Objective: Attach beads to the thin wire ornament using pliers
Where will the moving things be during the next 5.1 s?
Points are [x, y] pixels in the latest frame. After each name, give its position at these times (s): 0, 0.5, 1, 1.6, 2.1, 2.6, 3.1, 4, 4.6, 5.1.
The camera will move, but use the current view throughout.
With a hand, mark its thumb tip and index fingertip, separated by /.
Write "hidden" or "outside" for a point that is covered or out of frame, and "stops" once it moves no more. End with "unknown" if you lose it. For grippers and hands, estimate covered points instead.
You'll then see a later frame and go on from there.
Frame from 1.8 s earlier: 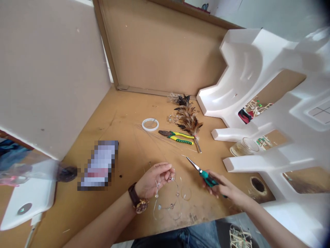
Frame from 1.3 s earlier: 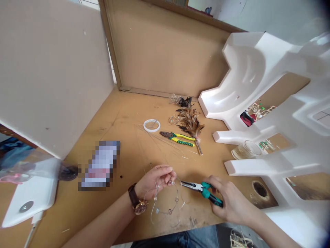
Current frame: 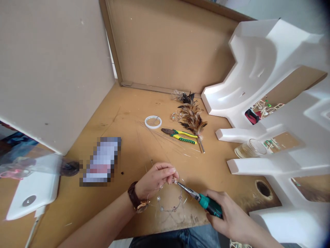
teal-handled needle-nose pliers: [202, 199] [206, 197] [201, 199] [202, 200] [203, 196] [203, 194] [202, 192] [193, 187] [200, 183] [190, 190]
beaded thin wire ornament: [169, 196] [167, 195] [167, 197] [169, 197] [171, 196] [177, 188] [179, 187] [175, 194] [182, 186] [179, 179]
left hand: [177, 170]/[177, 179] [172, 165]/[171, 175] [174, 167]/[173, 177] [176, 172]/[175, 183] [177, 168]/[180, 176] [178, 170]/[183, 169] [180, 173]/[185, 169] [183, 181]/[187, 180] [183, 173]/[184, 179] [182, 170]/[179, 176]
right hand: [212, 216]/[203, 207] [215, 214]/[204, 199] [213, 216]/[200, 204] [215, 217]/[202, 206] [214, 212]/[203, 202] [218, 211]/[206, 197] [215, 207]/[203, 188] [199, 204]/[187, 188] [202, 197]/[193, 176] [200, 205]/[188, 177]

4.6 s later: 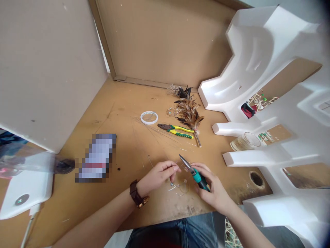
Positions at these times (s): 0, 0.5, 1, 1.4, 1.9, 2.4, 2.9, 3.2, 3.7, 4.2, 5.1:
teal-handled needle-nose pliers: [195, 175] [187, 183] [199, 192] [201, 181] [198, 178] [196, 178] [197, 179] [197, 179] [197, 178] [198, 177] [189, 157]
beaded thin wire ornament: [178, 179] [176, 172] [176, 169] [176, 172] [176, 172] [176, 172] [176, 172] [177, 172] [177, 170] [171, 163] [173, 161]
left hand: [179, 167]/[180, 172] [178, 164]/[175, 169] [174, 160]/[175, 165] [175, 163]/[176, 169] [176, 166]/[176, 171] [176, 164]/[175, 170] [176, 164]/[176, 170] [176, 164]/[175, 170] [175, 165]/[175, 171] [170, 157]/[171, 162] [168, 154]/[168, 157]
right hand: [198, 188]/[189, 169] [196, 196]/[184, 170] [210, 207]/[198, 184] [211, 193]/[204, 174] [207, 190]/[200, 171] [205, 188]/[200, 171] [205, 189]/[199, 174] [204, 188]/[200, 171] [205, 189]/[200, 173] [205, 188]/[201, 171] [190, 161]/[189, 153]

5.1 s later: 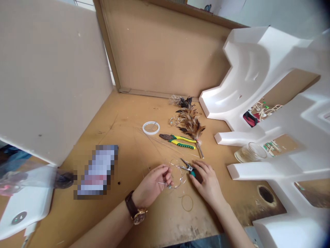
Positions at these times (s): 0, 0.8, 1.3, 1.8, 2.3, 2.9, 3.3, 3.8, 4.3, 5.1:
beaded thin wire ornament: [175, 176] [175, 172] [176, 170] [172, 168] [172, 169] [173, 179] [176, 181] [175, 188] [176, 191] [175, 191]
left hand: [170, 168]/[169, 171] [170, 167]/[171, 164] [170, 166]/[169, 165] [166, 163]/[166, 161] [167, 164]/[166, 162] [171, 168]/[171, 170] [172, 168]/[172, 171] [175, 175]/[173, 180] [173, 176]/[174, 180] [164, 167]/[166, 169]
right hand: [193, 175]/[191, 165] [182, 164]/[180, 165] [183, 164]/[181, 164] [183, 170]/[180, 163] [183, 167]/[180, 164] [181, 172]/[177, 173] [178, 173]/[176, 172] [176, 179]/[176, 181] [196, 160]/[193, 161] [177, 153]/[176, 154]

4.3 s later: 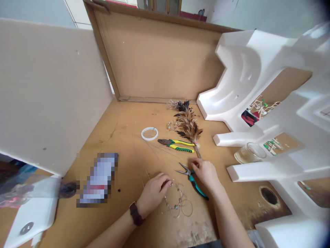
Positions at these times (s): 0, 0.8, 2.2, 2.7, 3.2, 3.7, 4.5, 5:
left hand: [170, 181]/[173, 185] [161, 172]/[164, 174] [170, 180]/[168, 182] [169, 178]/[166, 181] stops
right hand: [194, 163]/[192, 164] [175, 157]/[174, 158] [176, 180]/[171, 182] [173, 180]/[173, 182] [172, 178]/[172, 178] [173, 179]/[172, 177] [174, 178]/[174, 176] [175, 175]/[175, 174]

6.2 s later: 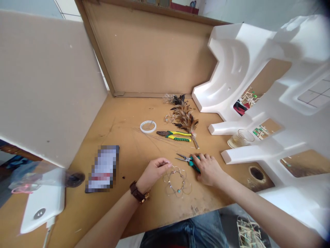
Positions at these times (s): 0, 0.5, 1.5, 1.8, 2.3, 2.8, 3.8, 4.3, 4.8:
teal-handled needle-nose pliers: [190, 161] [193, 160] [193, 164] [193, 164] [197, 168] [194, 168] [189, 170] stops
left hand: [174, 164]/[172, 167] [173, 165]/[170, 168] [173, 166]/[170, 170] [174, 167]/[171, 170] [175, 168]/[173, 171] [173, 167]/[167, 175] stops
right hand: [198, 174]/[193, 158] [203, 169]/[196, 156] [201, 160]/[196, 157] [201, 162]/[195, 158] [211, 175]/[205, 170] unknown

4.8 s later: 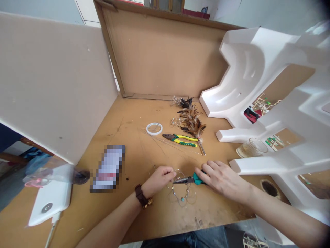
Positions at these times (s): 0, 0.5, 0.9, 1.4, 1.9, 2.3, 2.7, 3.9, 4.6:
teal-handled needle-nose pliers: [194, 179] [199, 184] [198, 186] [205, 168] [201, 166] [206, 164] stops
beaded thin wire ornament: [180, 189] [180, 189] [181, 189] [180, 188] [180, 187] [181, 188] [181, 188] [175, 184] [175, 183]
left hand: [179, 173]/[171, 181] [178, 176]/[172, 185] [178, 175]/[173, 184] [176, 169]/[172, 178] [179, 174]/[173, 182] [179, 176]/[177, 183] [179, 174]/[177, 181] [179, 168]/[175, 171] [177, 167]/[175, 171]
right hand: [206, 175]/[197, 171] [213, 197]/[209, 191] [213, 199]/[211, 194] [212, 178]/[209, 169] [204, 174]/[202, 163] [184, 171]/[181, 173] [181, 170]/[183, 176] [192, 165]/[192, 168] [187, 173]/[185, 173]

